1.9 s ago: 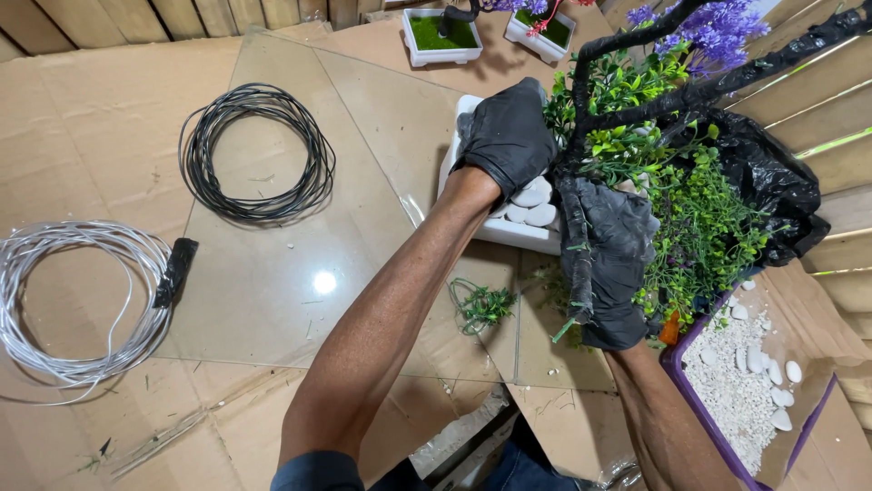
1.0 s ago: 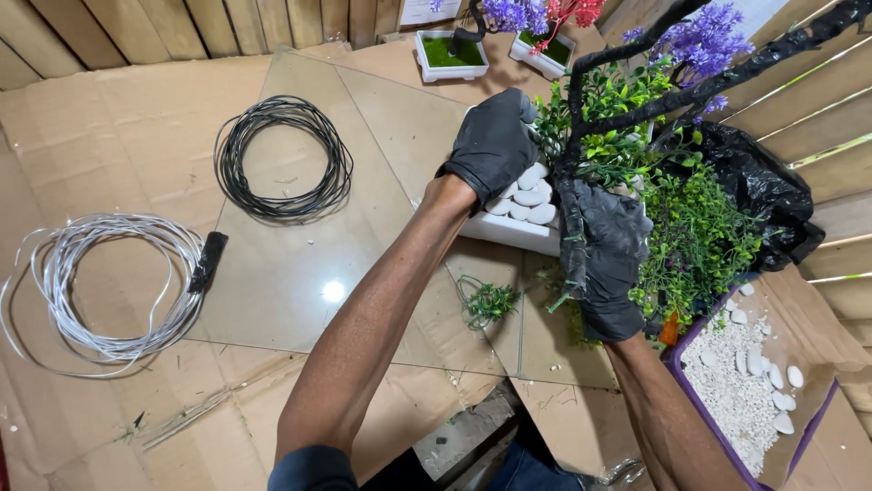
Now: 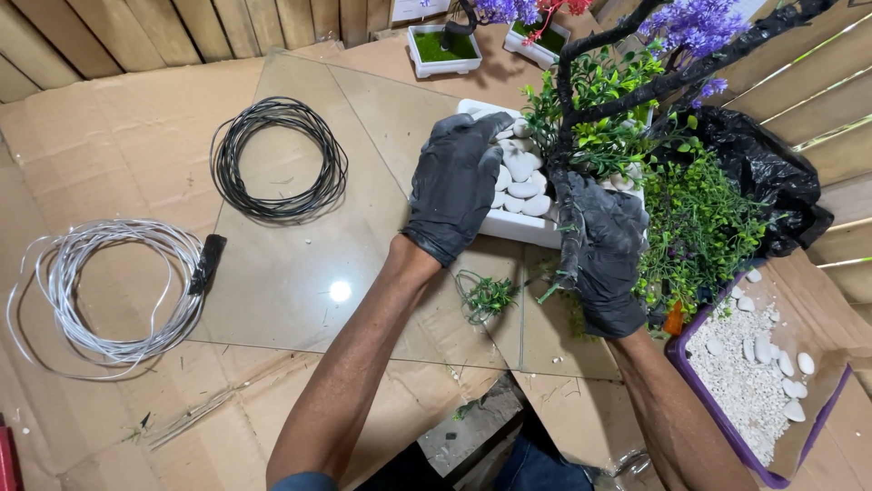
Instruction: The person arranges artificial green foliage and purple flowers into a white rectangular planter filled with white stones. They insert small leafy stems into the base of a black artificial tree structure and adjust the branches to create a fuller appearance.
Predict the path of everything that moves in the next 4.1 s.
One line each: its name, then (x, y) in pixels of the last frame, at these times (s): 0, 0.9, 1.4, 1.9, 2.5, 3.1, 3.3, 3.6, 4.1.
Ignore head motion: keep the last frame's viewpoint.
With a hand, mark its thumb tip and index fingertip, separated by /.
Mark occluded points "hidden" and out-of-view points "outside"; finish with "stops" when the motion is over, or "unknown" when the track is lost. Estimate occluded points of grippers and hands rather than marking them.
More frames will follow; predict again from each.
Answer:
bright green leafy sprig: (493, 296) (493, 296) (492, 304) (475, 267) (515, 260) (499, 269) (481, 254) (439, 241) (447, 252)
small dark green sprig with looped stem: (473, 293) hidden hidden hidden (529, 247) (526, 231) hidden hidden hidden
left hand: (498, 145)/(504, 113) (447, 294)/(481, 264) (475, 292)/(485, 286) (480, 298)/(479, 284) (516, 285)/(513, 290) (526, 292)/(521, 276) (528, 265)/(513, 265) (486, 247)/(468, 245) (500, 250)/(479, 248)
right hand: (578, 220)/(604, 202) (579, 213)/(583, 188) (595, 203)/(595, 178) (602, 226)/(610, 210) (542, 278)/(553, 258) (545, 251)/(548, 245) (539, 273)/(557, 254) (559, 261)/(566, 252) (483, 285)/(505, 266)

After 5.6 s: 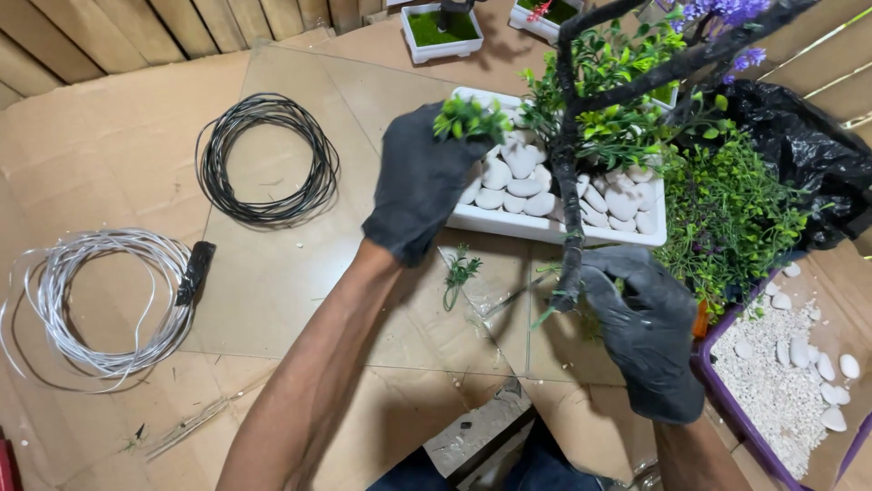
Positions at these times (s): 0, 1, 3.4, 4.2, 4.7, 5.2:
left hand: (490, 148)/(482, 131) (474, 61)/(477, 59) (539, 108)/(540, 117) (525, 123)/(529, 142) (524, 126)/(524, 132) (545, 105)/(547, 115)
right hand: (579, 269)/(585, 262) (621, 242)/(616, 235) (602, 231)/(601, 221) (600, 234)/(601, 221) (601, 235)/(600, 223) (594, 234)/(594, 221)

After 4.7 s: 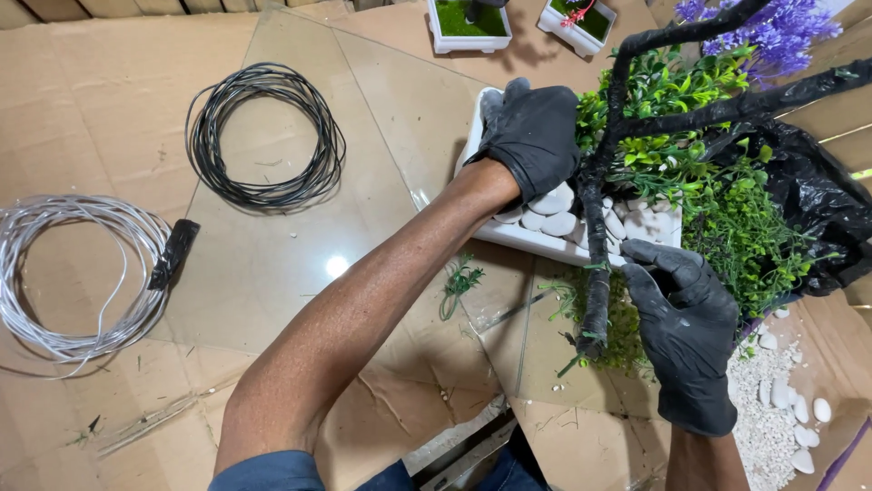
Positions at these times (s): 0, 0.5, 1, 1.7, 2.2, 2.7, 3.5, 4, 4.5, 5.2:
left hand: (558, 136)/(558, 142) (581, 116)/(583, 127) (576, 117)/(582, 127) (564, 135)/(548, 132) (570, 126)/(573, 135) (600, 108)/(596, 127) (598, 112)/(592, 125) (600, 106)/(589, 113) (573, 131)/(574, 126) (554, 137)/(538, 132)

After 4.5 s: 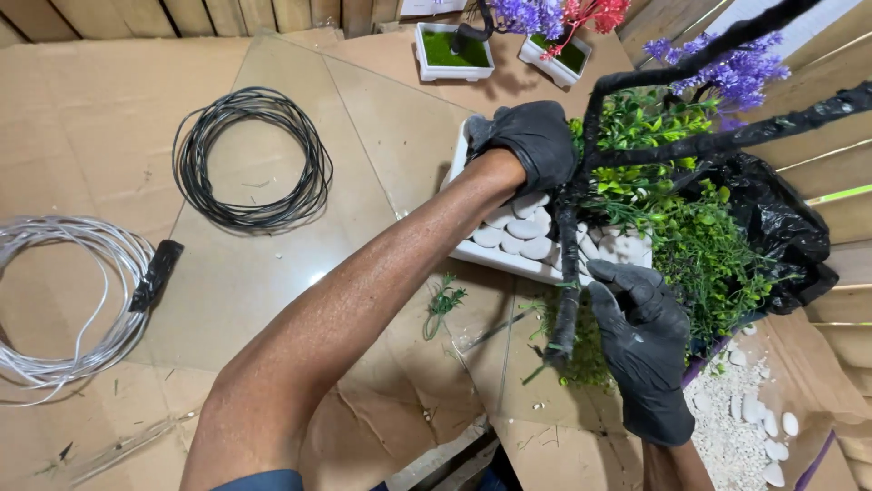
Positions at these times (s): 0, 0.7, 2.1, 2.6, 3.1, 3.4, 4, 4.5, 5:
left hand: (552, 157)/(553, 152) (534, 163)/(519, 158) (584, 151)/(576, 177) (587, 154)/(580, 175) (580, 148)/(570, 180) (586, 164)/(577, 187) (585, 161)/(578, 179) (573, 139)/(564, 173) (560, 135)/(559, 158)
right hand: (599, 285)/(598, 268) (599, 285)/(603, 266) (607, 291)/(606, 264) (610, 289)/(610, 263) (611, 288)/(612, 263) (612, 287)/(614, 263) (619, 287)/(622, 262) (615, 288)/(617, 264) (602, 300)/(605, 267)

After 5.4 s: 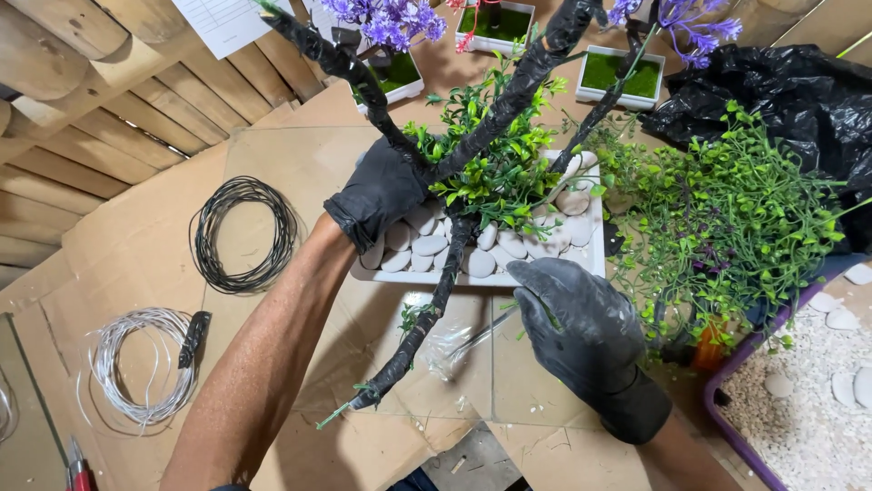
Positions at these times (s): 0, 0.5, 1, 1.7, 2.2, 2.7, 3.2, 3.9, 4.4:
bright green leafy sprig: (426, 142) (429, 143) (380, 140) (360, 423) (462, 425) (492, 425) (574, 356) (535, 375) (660, 251)
small dark green sprig with looped stem: (411, 318) (411, 318) (411, 318) (411, 318) (411, 318) (411, 318) (417, 312) (524, 379) hidden
left hand: (424, 141)/(421, 163) (425, 139)/(419, 151) (406, 160)/(402, 153) (379, 419)/(383, 408) (451, 419)/(449, 407) (436, 418)/(444, 412) (421, 356)/(413, 330) (503, 398)/(505, 365) (429, 380)/(428, 355)
right hand: (520, 322)/(522, 270) (514, 295)/(520, 266) (511, 299)/(507, 275) (450, 442)/(449, 398) (433, 474)/(447, 396) (479, 424)/(477, 402) (554, 364)/(560, 337) (523, 387)/(524, 360) (648, 253)/(645, 256)

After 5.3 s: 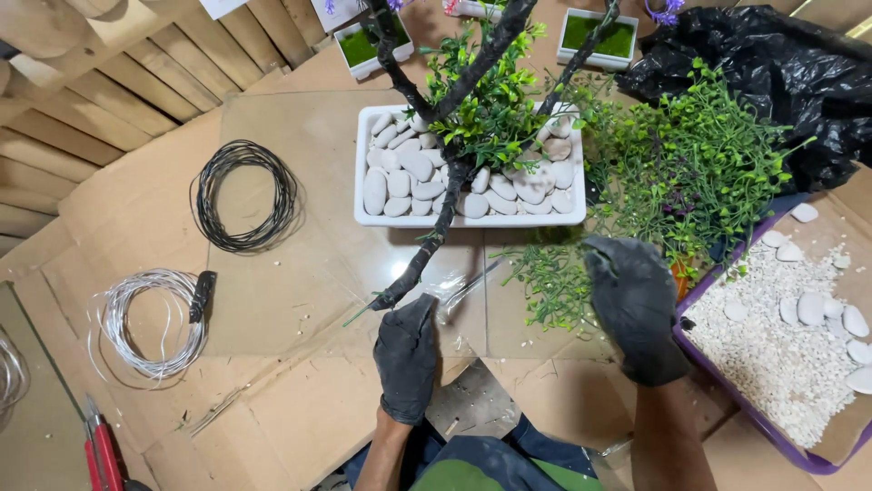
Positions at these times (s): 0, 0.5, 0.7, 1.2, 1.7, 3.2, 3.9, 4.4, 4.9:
long thin stem with small round leaves: hidden (672, 267) (673, 264) (597, 263) (738, 286) (613, 282) (579, 382) (410, 470) (244, 172)
left hand: (427, 321)/(427, 300) (425, 320)/(424, 300) (424, 322)/(424, 301) (583, 330)/(550, 267) (547, 288)/(549, 245) (599, 320)/(593, 280) (523, 360)/(556, 339) (378, 443)/(405, 410) (333, 187)/(329, 168)
right hand: (592, 257)/(588, 240) (735, 258)/(728, 255) (741, 263)/(730, 258) (624, 265)/(614, 251) (778, 297)/(752, 271) (653, 260)/(638, 245) (583, 346)/(579, 330) (613, 323)/(575, 294) (598, 238)/(597, 229)

